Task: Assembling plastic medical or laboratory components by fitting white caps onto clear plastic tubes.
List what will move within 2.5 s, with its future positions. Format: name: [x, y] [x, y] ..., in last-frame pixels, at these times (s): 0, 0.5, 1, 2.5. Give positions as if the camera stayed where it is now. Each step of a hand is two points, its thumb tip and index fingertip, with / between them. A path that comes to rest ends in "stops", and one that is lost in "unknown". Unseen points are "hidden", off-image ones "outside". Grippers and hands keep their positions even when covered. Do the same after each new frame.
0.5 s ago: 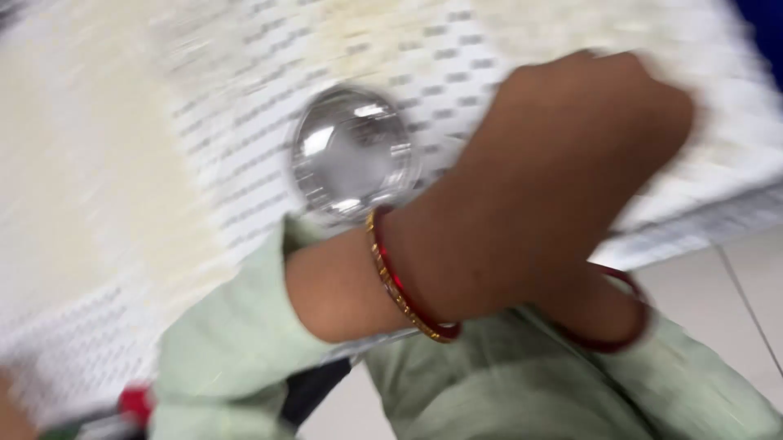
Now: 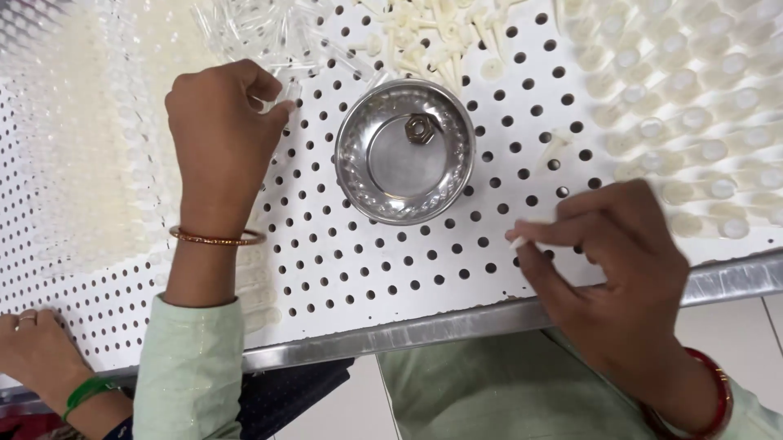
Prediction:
clear plastic tube: [288, 95] [367, 123] [425, 119] hidden
small white plastic cap: [517, 242] [536, 235] [547, 215] hidden
left hand: [291, 110]/[275, 97] [366, 134]/[371, 103] [448, 140]/[452, 114] [547, 235]/[560, 163]
right hand: [522, 237]/[524, 222] [522, 234]/[536, 221] [552, 229]/[566, 212] [519, 199]/[519, 170]

